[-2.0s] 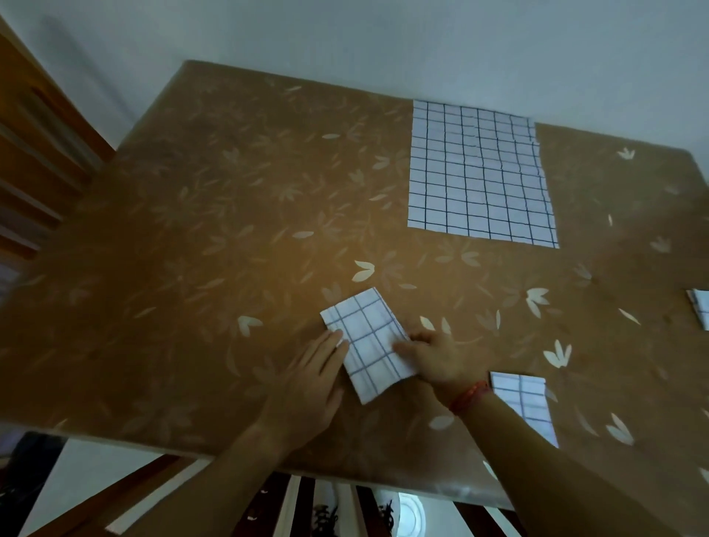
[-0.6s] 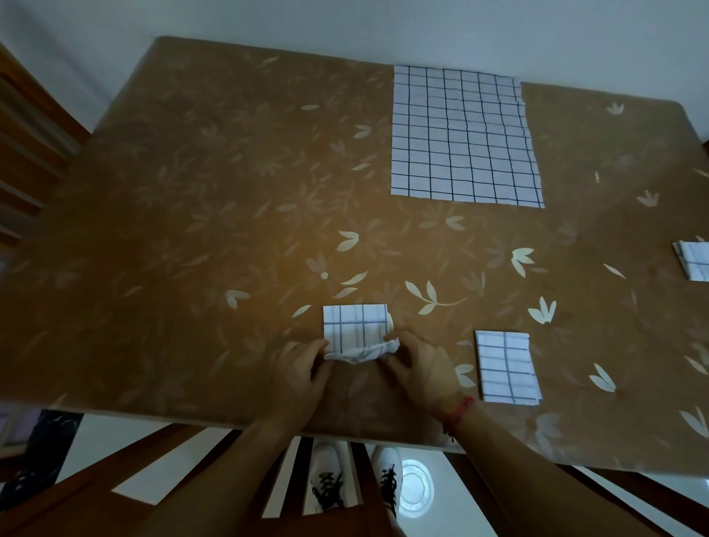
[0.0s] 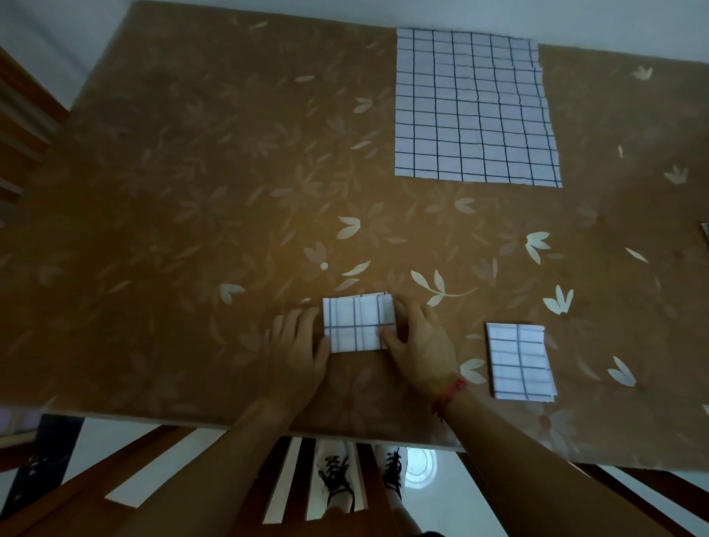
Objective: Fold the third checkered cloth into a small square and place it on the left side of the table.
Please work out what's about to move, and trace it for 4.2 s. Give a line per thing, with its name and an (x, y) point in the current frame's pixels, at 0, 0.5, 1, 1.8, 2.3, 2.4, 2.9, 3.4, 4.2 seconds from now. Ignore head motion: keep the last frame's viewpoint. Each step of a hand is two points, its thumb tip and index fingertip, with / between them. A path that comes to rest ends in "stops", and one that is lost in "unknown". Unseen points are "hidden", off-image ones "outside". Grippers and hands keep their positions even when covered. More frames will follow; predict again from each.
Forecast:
white checkered cloth: (359, 322) (378, 308) (353, 324) (353, 325) (358, 335) (358, 328) (324, 310) (197, 341) (155, 327)
left hand: (324, 334)/(316, 314) (325, 338)/(328, 306) (325, 340)/(328, 306) (331, 319)/(334, 296) (332, 314)/(340, 286) (335, 308)/(337, 281) (294, 304)/(293, 294) (146, 333)/(151, 320) (122, 319)/(119, 314)
right hand: (382, 325)/(394, 294) (337, 324)/(335, 300) (372, 330)/(374, 296) (365, 331)/(361, 289) (378, 302)/(391, 314) (394, 296)/(404, 329) (360, 309)/(364, 311) (241, 331)/(246, 339) (181, 327)/(191, 330)

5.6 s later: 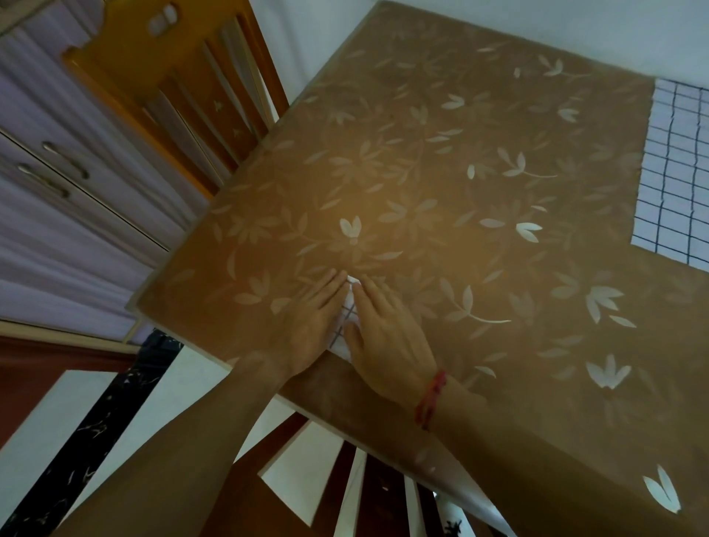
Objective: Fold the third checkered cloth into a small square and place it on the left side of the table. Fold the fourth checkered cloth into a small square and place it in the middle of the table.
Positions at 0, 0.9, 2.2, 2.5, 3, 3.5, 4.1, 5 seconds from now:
white checkered cloth: (347, 316) (346, 316) (351, 314) (351, 315) (350, 316) (351, 316) (335, 306) (335, 306)
left hand: (342, 314)/(346, 280) (286, 366)/(316, 325) (321, 291)/(334, 293) (319, 289)/(333, 290) (319, 292)/(332, 293) (354, 302)/(362, 291) (678, 382)/(634, 310) outside
right hand: (353, 316)/(355, 282) (355, 345)/(373, 296) (394, 299)/(386, 308) (392, 301)/(380, 308) (392, 309)/(386, 315) (458, 317)/(447, 309) outside outside

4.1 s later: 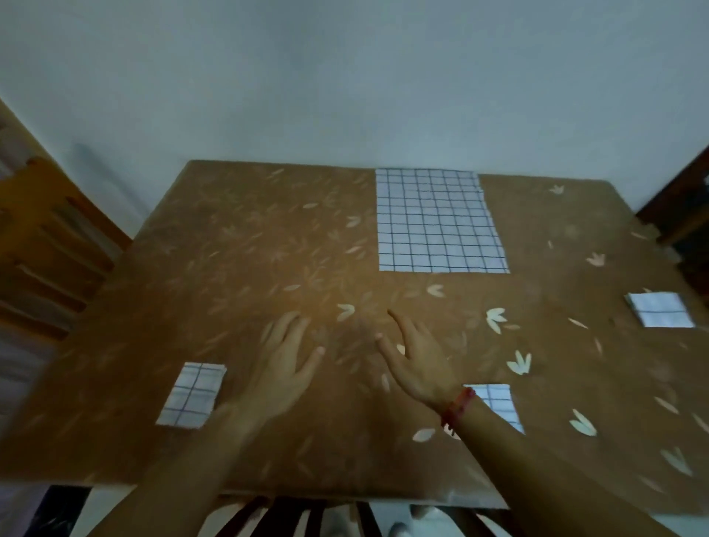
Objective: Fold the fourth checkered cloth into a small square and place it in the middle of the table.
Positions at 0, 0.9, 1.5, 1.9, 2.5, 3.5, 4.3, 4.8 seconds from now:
white checkered cloth: (436, 219) (436, 219) (436, 219) (435, 224) (411, 246) (369, 329) (361, 327) (362, 328)
left hand: (321, 344)/(310, 316) (428, 295)/(413, 278) (408, 276)/(397, 263) (408, 279)/(397, 262) (366, 273)/(369, 271) (285, 359)/(294, 357) (284, 285)/(284, 282) (348, 374)/(351, 361)
right hand: (378, 330)/(387, 305) (495, 295)/(501, 270) (470, 277)/(475, 262) (467, 278)/(474, 269) (484, 282)/(477, 270) (461, 346)/(461, 345) (425, 284)/(426, 288) (420, 285)/(428, 273)

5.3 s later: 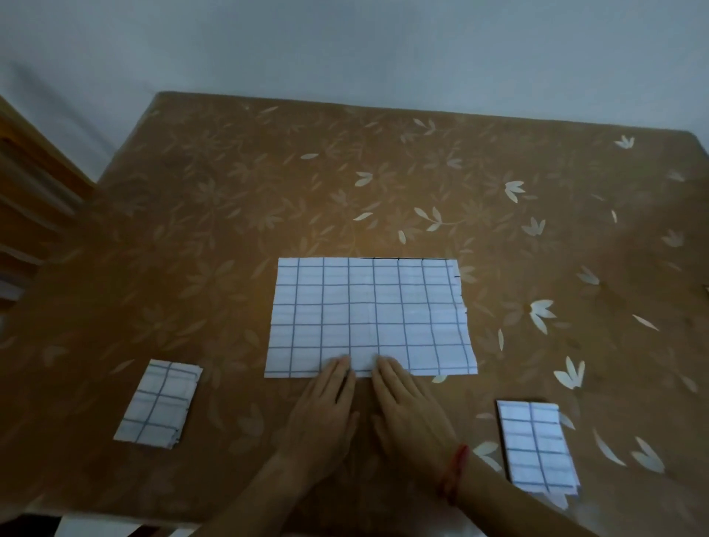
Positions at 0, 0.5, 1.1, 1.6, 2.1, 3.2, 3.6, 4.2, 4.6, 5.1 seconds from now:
white checkered cloth: (370, 317) (370, 319) (371, 322) (368, 319) (372, 316) (404, 313) (390, 324) (367, 342) (368, 326) (367, 326)
left hand: (354, 410)/(349, 376) (314, 413)/(301, 384) (299, 407)/(281, 378) (299, 409)/(281, 384) (298, 411)/(280, 391) (354, 385)/(354, 337) unknown
right hand: (378, 410)/(377, 376) (352, 427)/(366, 387) (437, 407)/(451, 369) (446, 335)/(465, 329) (427, 319)/(444, 324) (427, 362)/(435, 365) unknown

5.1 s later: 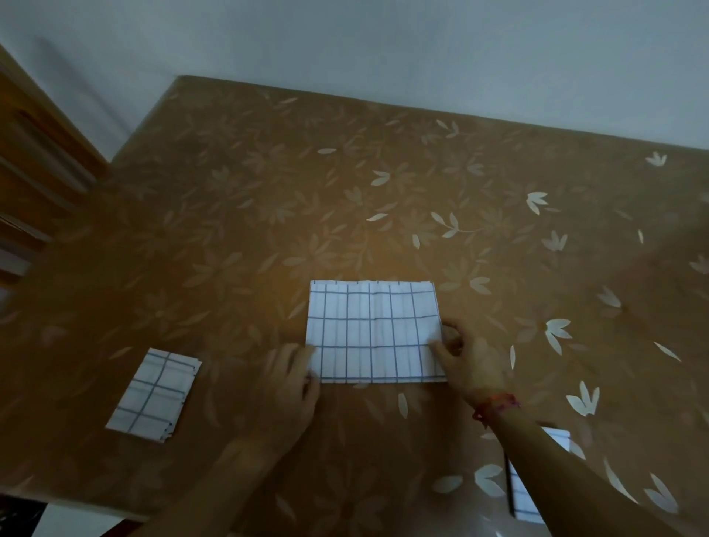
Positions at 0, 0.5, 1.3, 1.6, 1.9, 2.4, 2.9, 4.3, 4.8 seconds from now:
white checkered cloth: (374, 332) (373, 331) (373, 331) (373, 332) (372, 332) (371, 332) (371, 330) (370, 353) (369, 369)
left hand: (315, 374)/(313, 354) (357, 416)/(350, 381) (333, 415)/(325, 376) (333, 413)/(325, 374) (334, 413)/(325, 375) (334, 412)/(327, 374) (333, 414)/(326, 375) (355, 422)/(353, 373) unknown
right hand: (432, 337)/(439, 316) (366, 423)/(365, 380) (349, 426)/(360, 382) (407, 423)/(422, 377) (411, 420)/(430, 378) (407, 335)/(435, 327) (418, 340)/(427, 339) (408, 399)/(410, 393) unknown

